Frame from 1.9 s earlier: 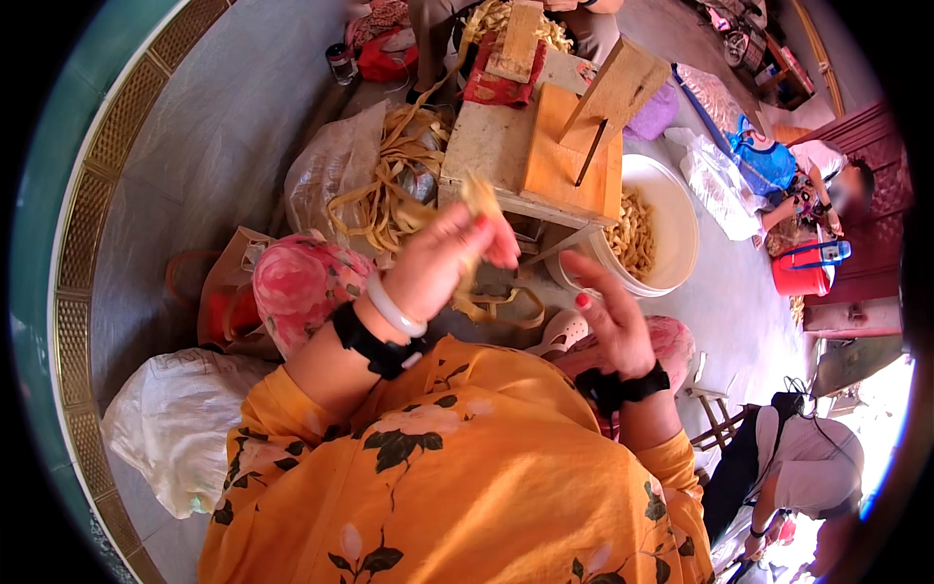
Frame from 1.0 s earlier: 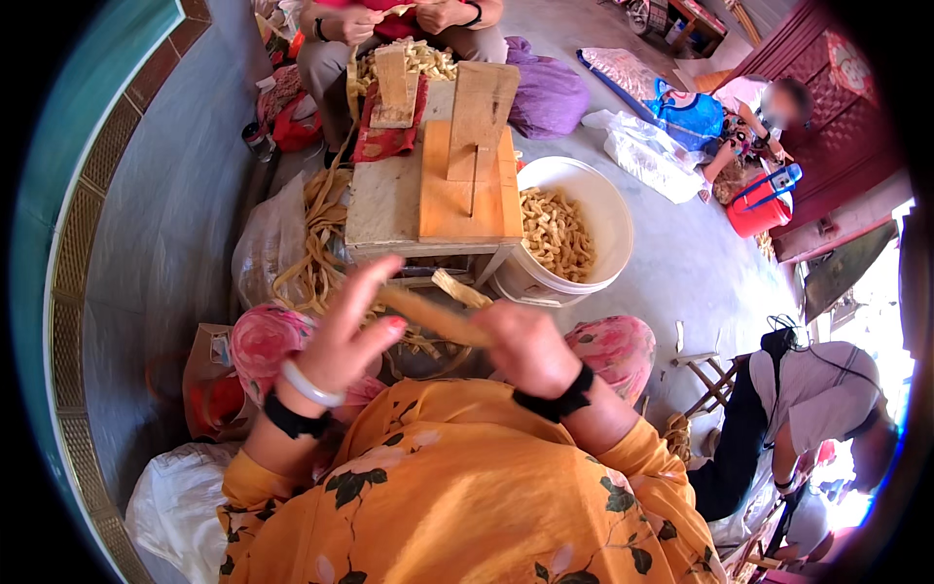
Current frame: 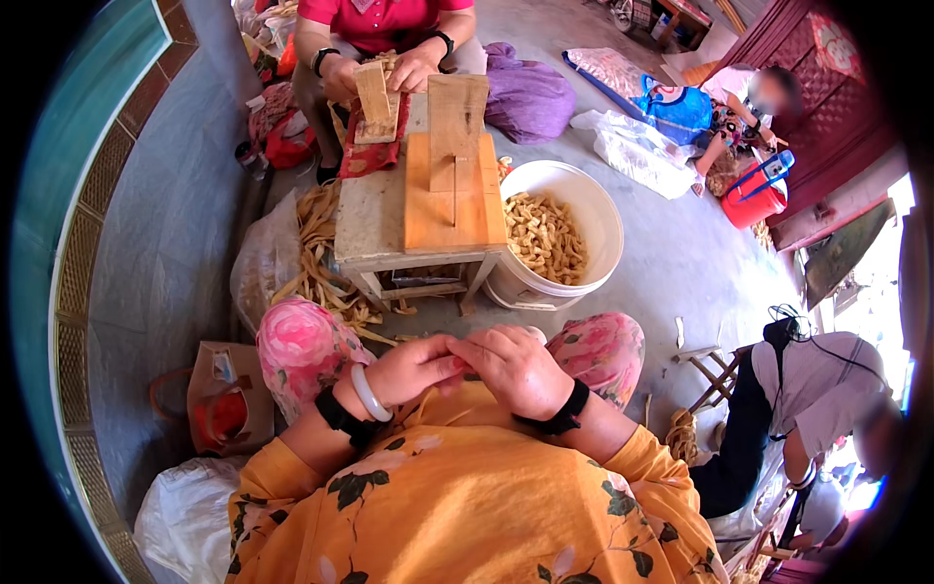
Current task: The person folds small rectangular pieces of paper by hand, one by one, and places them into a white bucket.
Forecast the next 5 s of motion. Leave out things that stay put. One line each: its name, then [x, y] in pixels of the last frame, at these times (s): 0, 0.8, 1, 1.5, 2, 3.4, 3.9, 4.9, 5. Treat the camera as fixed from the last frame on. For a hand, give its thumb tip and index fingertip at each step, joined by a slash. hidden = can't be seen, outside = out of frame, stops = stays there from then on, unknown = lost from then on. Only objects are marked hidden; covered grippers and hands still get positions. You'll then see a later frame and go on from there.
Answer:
long tan strip: [456, 332] [454, 295] [458, 295] [456, 335] [457, 308] [440, 298] [440, 313] [453, 279] [457, 283]
left hand: [459, 364]/[463, 369] [439, 310]/[459, 284] [443, 324]/[461, 297] [455, 349]/[461, 339] [463, 316]/[461, 304] [416, 255]/[421, 265] [439, 274]/[440, 274] [450, 268]/[454, 282] [438, 284]/[439, 299]
right hand: [481, 367]/[459, 345] [459, 346]/[451, 335] [460, 335]/[453, 324] [468, 322]/[463, 313] [481, 310]/[469, 285] [492, 312]/[497, 340] [465, 327]/[473, 312] [480, 284]/[469, 261] [492, 281]/[483, 266]

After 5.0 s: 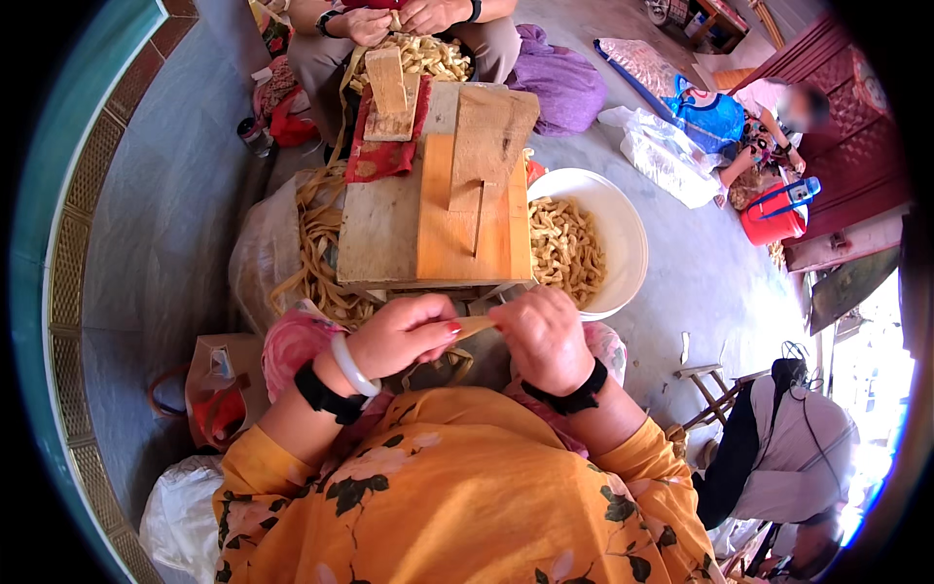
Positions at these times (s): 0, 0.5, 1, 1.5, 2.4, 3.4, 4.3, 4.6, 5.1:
long tan strip: [473, 324] [478, 330] [471, 349] [474, 341] [467, 380] [448, 257] [462, 388] [475, 351] [476, 348]
left hand: [451, 323]/[451, 338] [457, 346]/[478, 327] [474, 363]/[472, 339] [469, 352]/[472, 340] [457, 329]/[457, 324] [436, 246]/[427, 257] [466, 388]/[475, 383] [476, 366]/[486, 338] [471, 359]/[478, 344]
right hand: [510, 323]/[503, 310] [477, 377]/[465, 362] [487, 326]/[481, 326] [496, 349]/[497, 327] [484, 392]/[492, 380] [547, 257]/[549, 228] [476, 384]/[473, 377] [497, 328]/[490, 329] [499, 350]/[495, 337]

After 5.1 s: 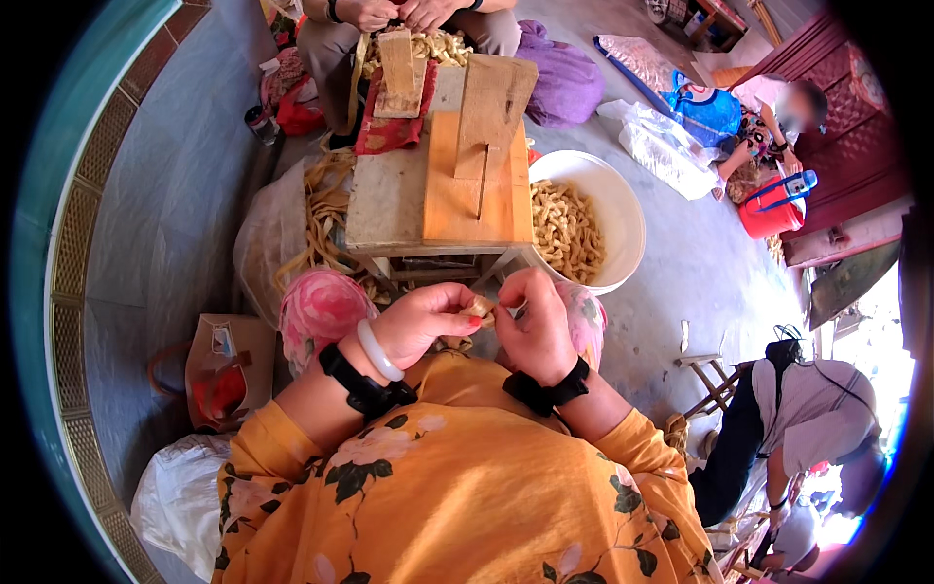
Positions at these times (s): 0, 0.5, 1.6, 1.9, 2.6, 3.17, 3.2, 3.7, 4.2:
long tan strip: [479, 308] [474, 308] [465, 255] [454, 211] [443, 280] [477, 321] [481, 325] [473, 316] [474, 307]
left hand: [474, 319]/[480, 306] [466, 306]/[477, 302] [446, 246]/[443, 260] [444, 200]/[435, 208] [425, 287]/[446, 269] [478, 332]/[483, 307] [477, 329]/[483, 304] [470, 328]/[472, 315] [467, 319]/[472, 308]
right hand: [501, 311]/[498, 295] [487, 325]/[497, 325] [505, 264]/[505, 249] [526, 216]/[527, 202] [474, 349]/[458, 330] [493, 302]/[486, 302] [494, 305]/[486, 303] [498, 315]/[494, 298] [480, 331]/[488, 324]

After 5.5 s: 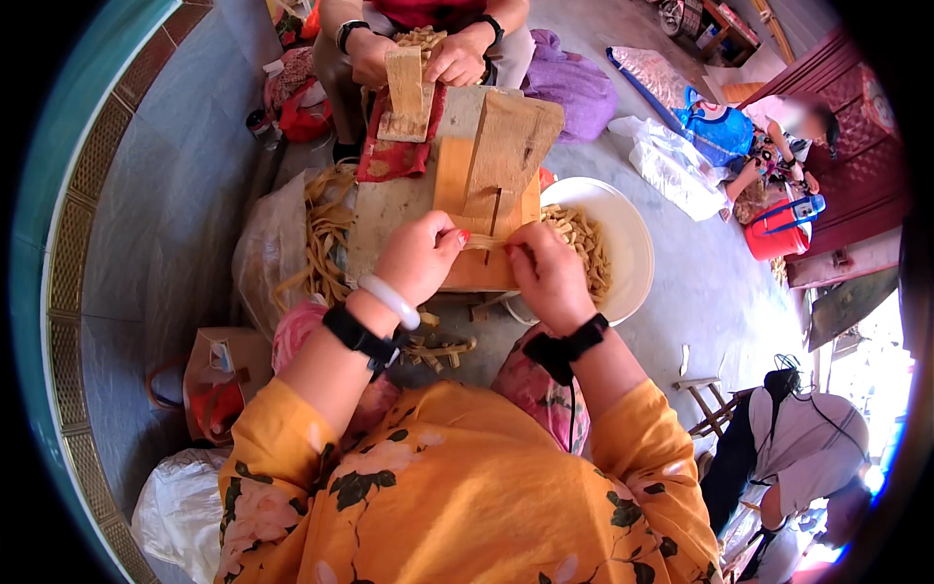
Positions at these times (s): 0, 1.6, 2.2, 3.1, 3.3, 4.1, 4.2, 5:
long tan strip: [480, 242] [500, 384] [488, 341] [474, 326] [477, 263] [463, 389] [463, 407] [465, 392]
small folded tan knot: hidden hidden hidden hidden hidden [500, 365] [499, 385] hidden
left hand: [459, 240]/[451, 247] [484, 375]/[497, 359] [473, 352]/[479, 340] [450, 320]/[447, 332] [459, 250]/[454, 266] [486, 371]/[478, 365] [487, 386]/[480, 380] [465, 379]/[464, 371]
right hand: [520, 256]/[522, 248] [505, 354]/[497, 353] [481, 370]/[492, 367] [509, 336]/[514, 328] [524, 279]/[523, 267] [504, 390]/[505, 364] [497, 402]/[503, 377] [563, 321]/[571, 302]

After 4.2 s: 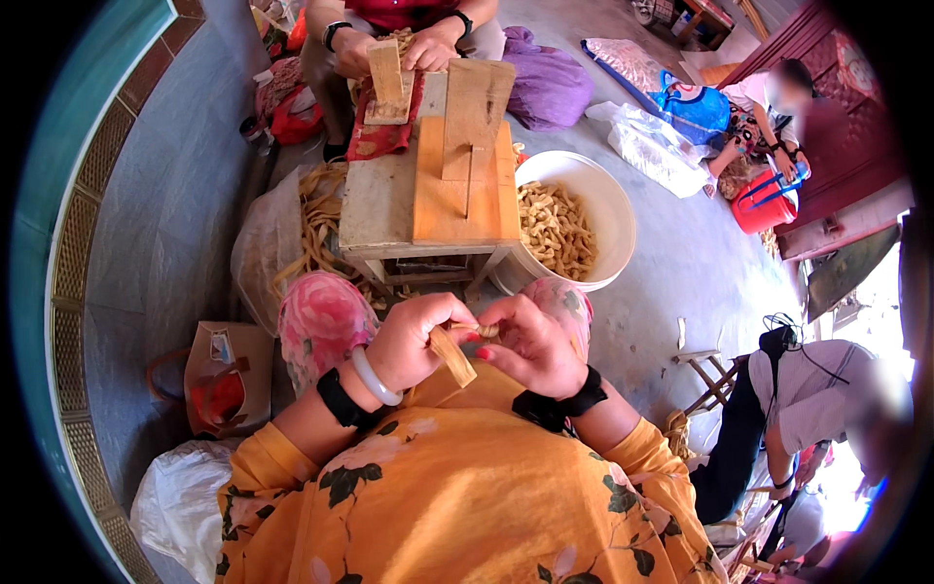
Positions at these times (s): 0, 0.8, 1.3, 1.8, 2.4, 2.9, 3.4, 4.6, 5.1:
long tan strip: [452, 356] [456, 350] [475, 319] [473, 320] [471, 320] [470, 291] [455, 323] [453, 299] [442, 323]
left hand: [474, 334]/[467, 327] [455, 337]/[454, 329] [459, 327]/[451, 335] [458, 352]/[469, 347] [465, 326]/[469, 307] [461, 296]/[466, 295] [459, 288]/[461, 277] [460, 268]/[461, 279] [441, 306]/[446, 311]
right hand: [485, 349]/[489, 323] [546, 275]/[552, 257] [511, 316]/[504, 300] [475, 347]/[470, 333] [478, 325]/[473, 308] [468, 314]/[476, 311] [471, 338]/[480, 329] [484, 298]/[473, 272] [463, 335]/[455, 313]

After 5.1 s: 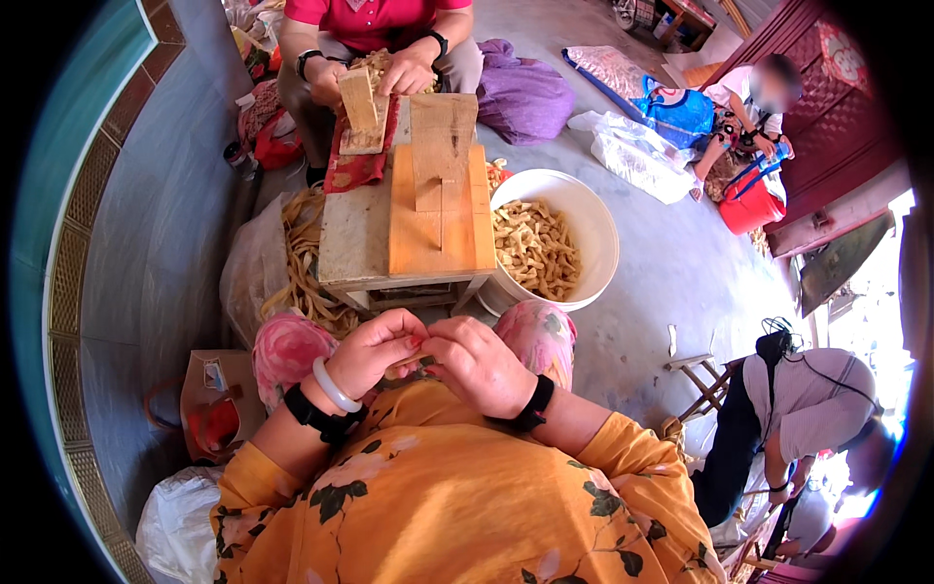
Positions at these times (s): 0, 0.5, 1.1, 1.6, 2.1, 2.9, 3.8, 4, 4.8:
long tan strip: [422, 355] [439, 329] [450, 315] [457, 355] [436, 322] [441, 329] [440, 241] [418, 247] [445, 326]
left hand: [420, 338]/[426, 343] [409, 345]/[409, 349] [434, 343]/[447, 327] [446, 356]/[456, 334] [441, 336]/[446, 325] [430, 322]/[437, 323] [423, 239]/[422, 255] [407, 243]/[400, 253] [427, 337]/[449, 317]
right hand: [442, 366]/[433, 345] [498, 311]/[483, 282] [455, 362]/[448, 345] [459, 333]/[453, 329] [463, 332]/[456, 326] [448, 348]/[463, 352] [476, 248]/[474, 240] [504, 235]/[502, 219] [446, 390]/[441, 379]

